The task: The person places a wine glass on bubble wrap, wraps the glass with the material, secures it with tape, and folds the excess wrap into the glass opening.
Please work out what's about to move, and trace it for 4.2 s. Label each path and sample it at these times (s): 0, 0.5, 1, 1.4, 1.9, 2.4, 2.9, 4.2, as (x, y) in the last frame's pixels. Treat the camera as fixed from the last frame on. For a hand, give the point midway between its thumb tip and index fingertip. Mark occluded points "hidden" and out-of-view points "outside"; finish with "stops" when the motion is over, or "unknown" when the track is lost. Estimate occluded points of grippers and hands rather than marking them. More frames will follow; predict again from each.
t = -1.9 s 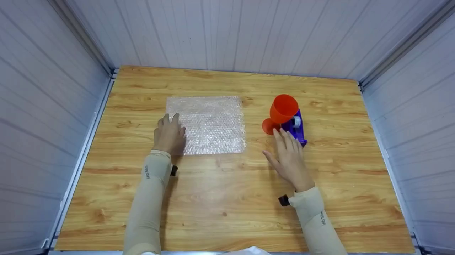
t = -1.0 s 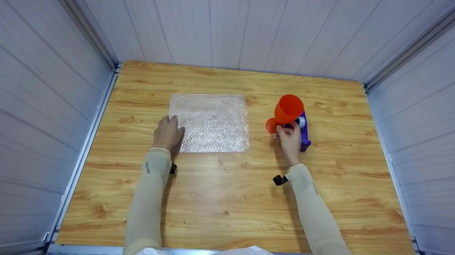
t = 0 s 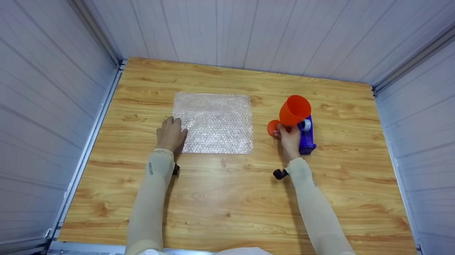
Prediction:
orange plastic wine glass: (291, 115) (296, 118) (292, 125) (292, 130) (293, 133) (292, 136) (293, 130) (264, 141)
clear bubble wrap sheet: (213, 123) (215, 128) (220, 137) (225, 145) (229, 151) (232, 157) stops
left hand: (180, 124) (183, 129) (187, 137) (192, 143) (196, 149) (198, 154) stops
right hand: (278, 121) (281, 125) (280, 132) (281, 136) (283, 139) (283, 142) (279, 143) (257, 158)

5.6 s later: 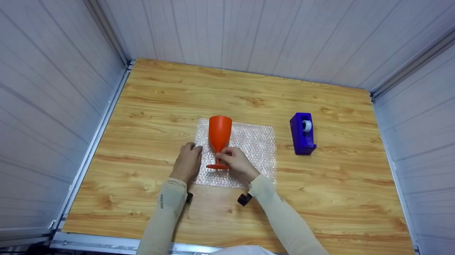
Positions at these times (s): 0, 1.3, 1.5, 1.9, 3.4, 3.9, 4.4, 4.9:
orange plastic wine glass: (220, 138) (210, 138) (210, 138) (210, 138) (216, 138) stops
left hand: (200, 149) (196, 145) (195, 143) (196, 145) (206, 146) (207, 146) (209, 143) (206, 135)
right hand: (214, 155) (204, 155) (204, 155) (205, 155) (214, 148) (216, 142) (218, 140) (222, 139)

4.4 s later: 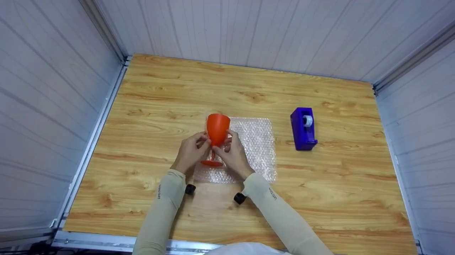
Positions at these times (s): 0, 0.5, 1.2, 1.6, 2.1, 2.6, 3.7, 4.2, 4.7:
orange plastic wine glass: (218, 135) (219, 135) (222, 136) (224, 136) (224, 137) (224, 137) (233, 136) (237, 135) (237, 135)
left hand: (208, 140) (205, 132) (208, 130) (210, 130) (214, 131) (213, 130) (228, 127) (232, 125) (228, 124)
right hand: (217, 137) (221, 136) (226, 135) (227, 135) (227, 138) (227, 136) (235, 136) (236, 133) (238, 133)

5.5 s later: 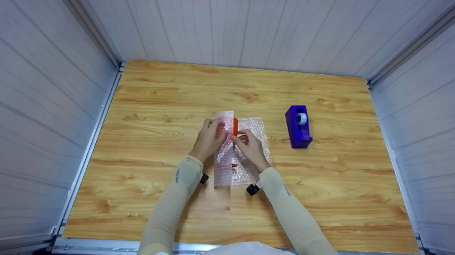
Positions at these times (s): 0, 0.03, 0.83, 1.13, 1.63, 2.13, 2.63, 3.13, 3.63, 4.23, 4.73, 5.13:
left hand: (224, 126) (223, 126) (227, 124) (230, 124) (234, 123) (236, 124) (236, 123) (234, 124) stops
right hand: (232, 134) (232, 134) (234, 134) (240, 136) (251, 138) (265, 142) (259, 143) (254, 142) (245, 141) (238, 140) (234, 140) (231, 141)

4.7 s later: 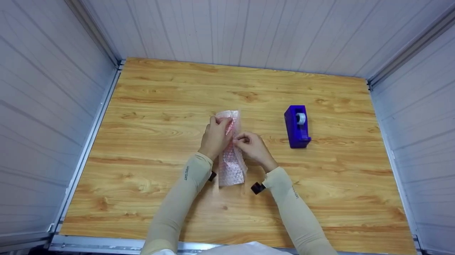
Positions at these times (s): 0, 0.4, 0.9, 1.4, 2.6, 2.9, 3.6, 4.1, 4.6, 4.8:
right hand: (232, 140) (229, 140) (230, 155) (228, 164) (232, 165) (243, 157) (285, 138) (302, 135) stops

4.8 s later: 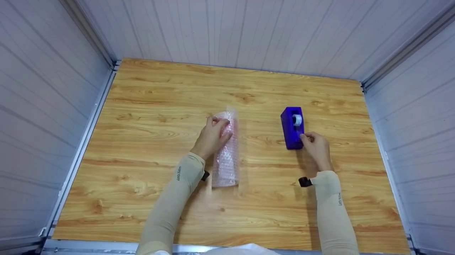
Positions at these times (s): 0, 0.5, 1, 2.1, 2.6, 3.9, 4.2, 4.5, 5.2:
right hand: (300, 133) (300, 134) (302, 130) (302, 133) (303, 135) (304, 146) (299, 149) (296, 148) (294, 146)

